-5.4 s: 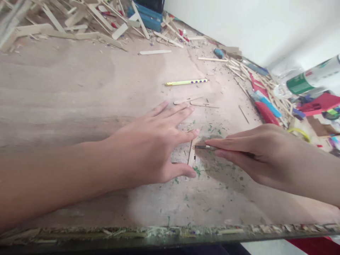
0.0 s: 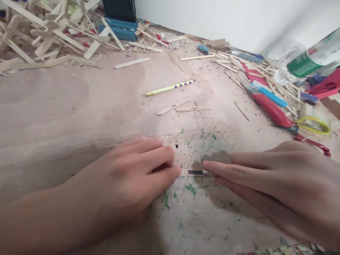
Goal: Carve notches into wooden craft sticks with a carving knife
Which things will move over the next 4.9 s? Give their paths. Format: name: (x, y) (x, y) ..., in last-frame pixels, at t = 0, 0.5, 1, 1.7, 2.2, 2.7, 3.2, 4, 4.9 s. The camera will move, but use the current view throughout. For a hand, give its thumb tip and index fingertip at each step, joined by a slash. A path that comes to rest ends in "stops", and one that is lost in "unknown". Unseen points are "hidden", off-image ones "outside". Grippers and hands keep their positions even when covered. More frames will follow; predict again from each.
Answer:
left hand: (163, 165)/(164, 186) (170, 178)/(173, 179) (171, 191)/(159, 197) (169, 187)/(160, 195) (171, 186)/(161, 194) (173, 187)/(163, 190) (171, 184)/(161, 192) (174, 192)/(169, 188) (178, 189)/(170, 188)
right hand: (231, 181)/(202, 172) (228, 179)/(209, 185) unknown

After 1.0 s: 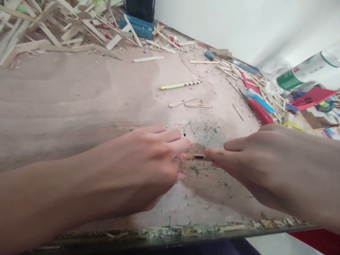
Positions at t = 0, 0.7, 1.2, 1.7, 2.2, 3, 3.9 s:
left hand: (179, 170)/(168, 176) (178, 166)/(168, 174) (182, 163)/(169, 173) (182, 164)/(171, 170) (180, 163)/(169, 171) (186, 165)/(175, 169) (190, 162)/(177, 168)

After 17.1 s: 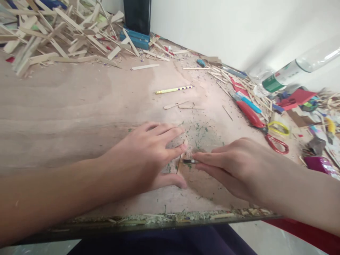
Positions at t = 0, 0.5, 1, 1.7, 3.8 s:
carving knife: (195, 162) (196, 161) (194, 162) (194, 161) (199, 154)
notched wooden craft stick: (181, 161) (182, 163) (181, 162) (181, 163) (192, 158)
left hand: (185, 183)/(182, 149) (185, 182)/(183, 148) (186, 183)/(183, 147) (184, 184)/(183, 147) (167, 157)/(175, 162)

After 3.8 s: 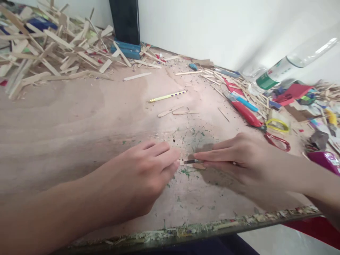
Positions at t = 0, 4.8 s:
notched wooden craft stick: (190, 165) (193, 132)
left hand: (165, 167)/(173, 170) (198, 133)/(189, 122)

